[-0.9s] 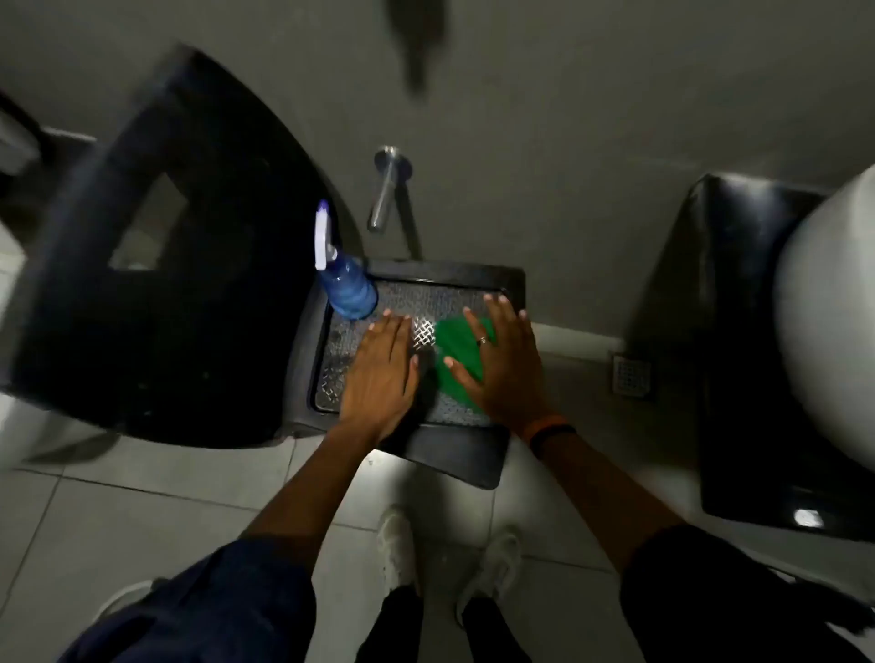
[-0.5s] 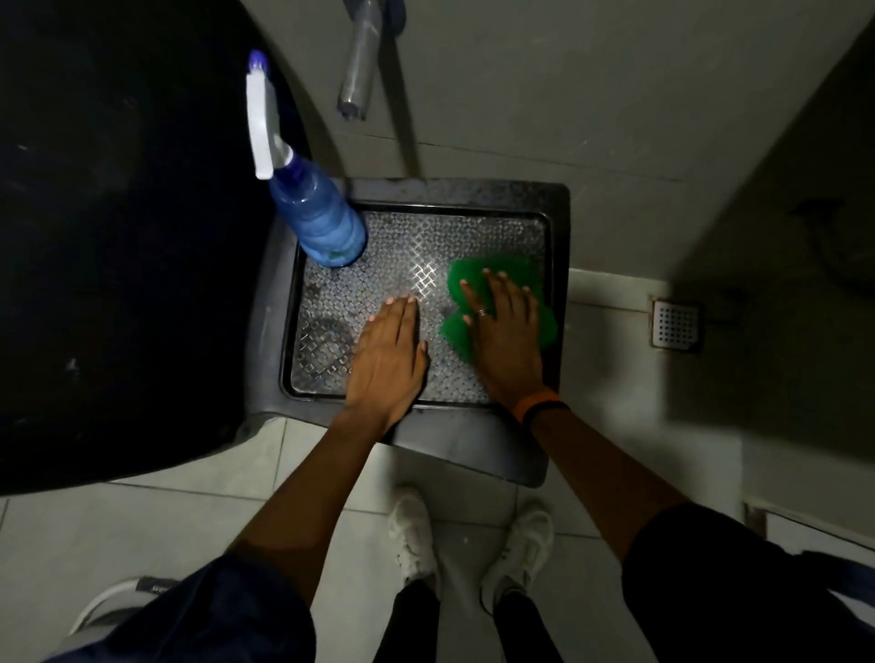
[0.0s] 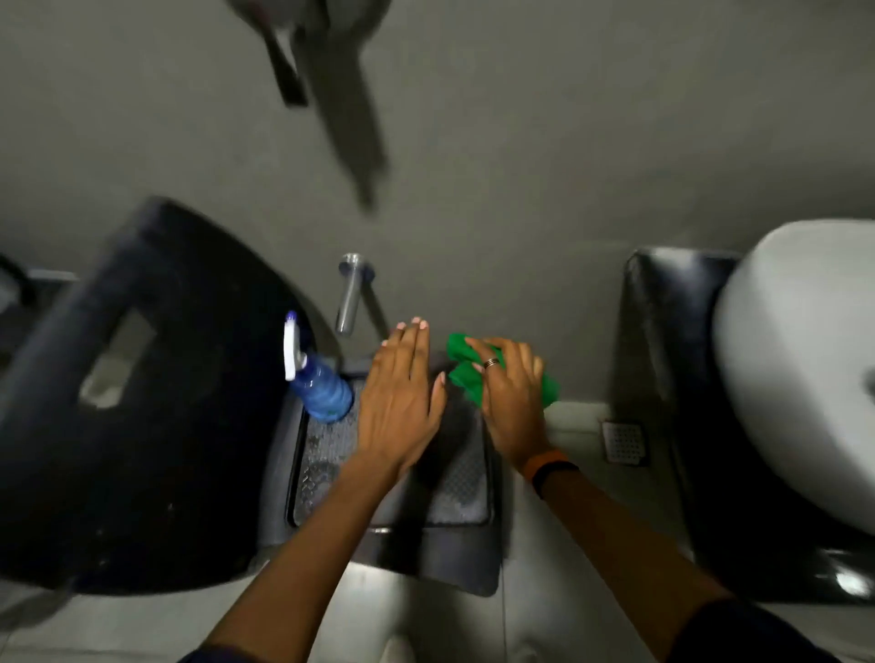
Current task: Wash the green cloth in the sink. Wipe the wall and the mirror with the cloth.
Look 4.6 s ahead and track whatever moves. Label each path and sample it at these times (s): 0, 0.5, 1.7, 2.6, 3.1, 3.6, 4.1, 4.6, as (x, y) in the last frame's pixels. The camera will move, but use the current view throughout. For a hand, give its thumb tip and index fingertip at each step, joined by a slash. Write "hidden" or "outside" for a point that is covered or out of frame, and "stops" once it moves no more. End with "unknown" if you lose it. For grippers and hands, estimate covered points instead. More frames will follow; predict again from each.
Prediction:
green cloth: (495, 372) hidden hidden hidden hidden hidden hidden outside

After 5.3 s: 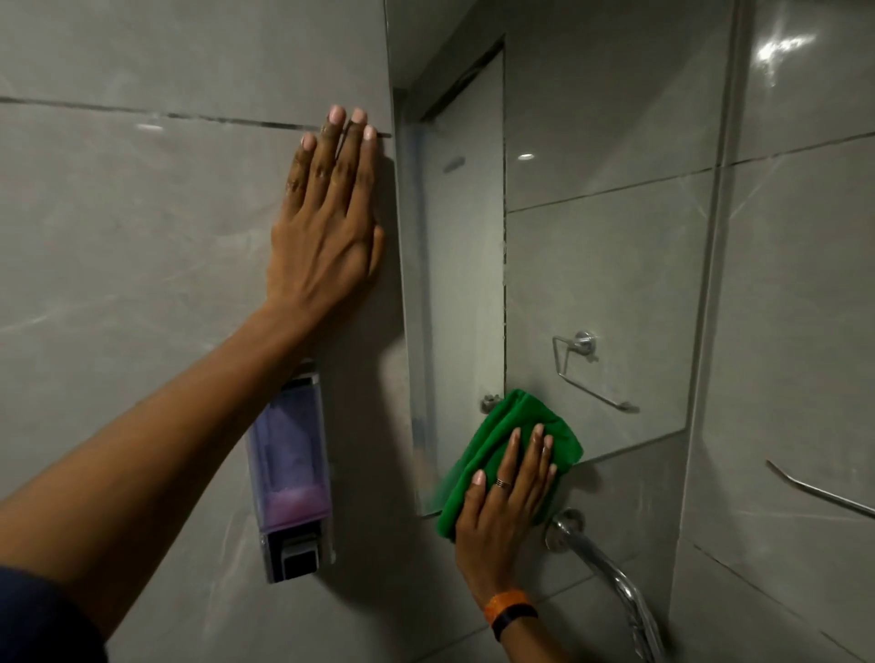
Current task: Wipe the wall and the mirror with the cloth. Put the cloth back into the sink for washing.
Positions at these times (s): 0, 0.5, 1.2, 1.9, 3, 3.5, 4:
green cloth: (509, 458) (475, 411) (475, 83) outside outside outside outside
left hand: (373, 210)/(360, 121) (376, 222)/(370, 129) (343, 158)/(329, 52) (200, 21)/outside outside outside outside
right hand: (486, 469)/(520, 432) (448, 404)/(493, 373) (434, 61)/(483, 12) outside outside/(12, 657) outside outside

